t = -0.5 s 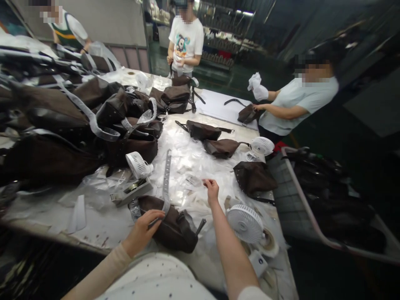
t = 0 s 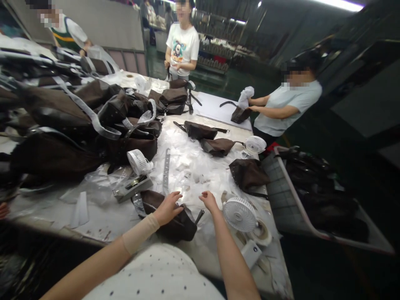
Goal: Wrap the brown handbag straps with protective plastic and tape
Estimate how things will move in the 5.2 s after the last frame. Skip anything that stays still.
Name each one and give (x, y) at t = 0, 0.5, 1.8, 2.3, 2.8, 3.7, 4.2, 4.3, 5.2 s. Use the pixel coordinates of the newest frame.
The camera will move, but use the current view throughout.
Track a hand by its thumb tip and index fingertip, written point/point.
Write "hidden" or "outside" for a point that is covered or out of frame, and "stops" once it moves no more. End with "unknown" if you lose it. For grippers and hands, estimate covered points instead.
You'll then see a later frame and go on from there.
clear plastic strap sleeve: hidden (177, 177) (185, 204) (198, 216) (216, 232) (216, 211) (214, 211) (213, 214) (210, 224)
left hand: (181, 207)/(183, 196) (153, 211)/(156, 207) (185, 199)/(183, 204) unknown
right hand: (200, 192)/(203, 191) (176, 176)/(178, 176) (189, 196)/(185, 195) unknown

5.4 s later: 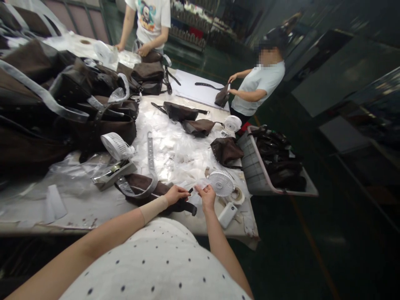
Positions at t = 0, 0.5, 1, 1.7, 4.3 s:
clear plastic strap sleeve: (198, 193) (197, 192) (195, 195) (181, 197) (173, 210)
left hand: (191, 195)/(188, 199) (191, 194)/(189, 199) (190, 195)/(188, 198) (178, 200)/(182, 190) unknown
right hand: (196, 186)/(201, 182) (196, 186)/(200, 182) (193, 187)/(197, 183) (178, 204)/(180, 200) (182, 208)/(181, 210)

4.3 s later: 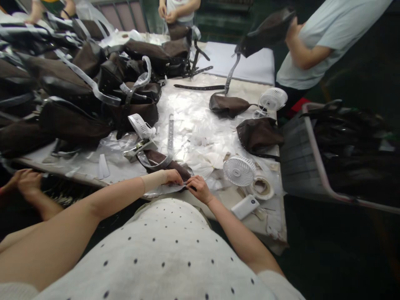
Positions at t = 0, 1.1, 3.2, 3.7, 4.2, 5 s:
clear plastic strap sleeve: (178, 187) (183, 180) hidden hidden (189, 183) (188, 176)
right hand: (187, 187)/(186, 189) (187, 181)/(189, 181) unknown

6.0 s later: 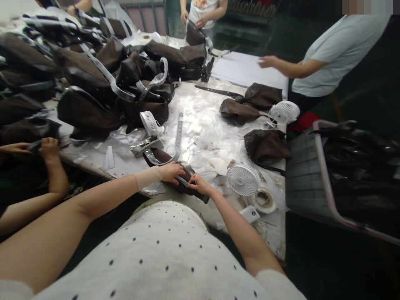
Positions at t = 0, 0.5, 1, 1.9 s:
left hand: (180, 182)/(184, 176) (177, 166)/(171, 171) (189, 186)/(186, 188) (189, 184)/(186, 183)

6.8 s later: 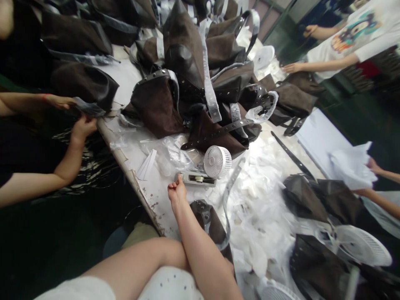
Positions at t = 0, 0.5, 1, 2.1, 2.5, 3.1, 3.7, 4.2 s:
brown handbag with straps: hidden hidden (213, 241) (217, 255) (223, 265) (218, 255) (215, 250) (216, 250)
clear plastic strap sleeve: hidden hidden (231, 292) outside outside outside (238, 299) (239, 299)
small piece of clear tape: (178, 178) (164, 181) outside outside outside outside outside outside
right hand: (179, 175)/(180, 181) (163, 178)/(166, 180) outside outside outside outside outside outside

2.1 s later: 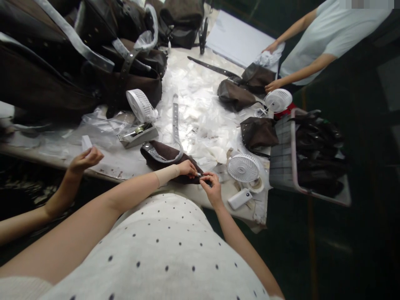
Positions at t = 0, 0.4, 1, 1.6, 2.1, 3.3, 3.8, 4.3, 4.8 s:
left hand: (199, 176)/(198, 175) (164, 153)/(165, 154) (202, 176)/(201, 175) (199, 176)/(199, 176) (198, 176)/(198, 175) (199, 176)/(199, 176) (200, 176)/(198, 177) (200, 175)/(198, 176) (199, 171)/(199, 170)
right hand: (202, 181)/(201, 180) (202, 181)/(202, 178) (200, 180)/(199, 179) (201, 176)/(200, 176) (201, 175)/(201, 174) (200, 174)/(200, 178) (201, 174)/(199, 177) (200, 168)/(202, 171) (198, 166)/(199, 167)

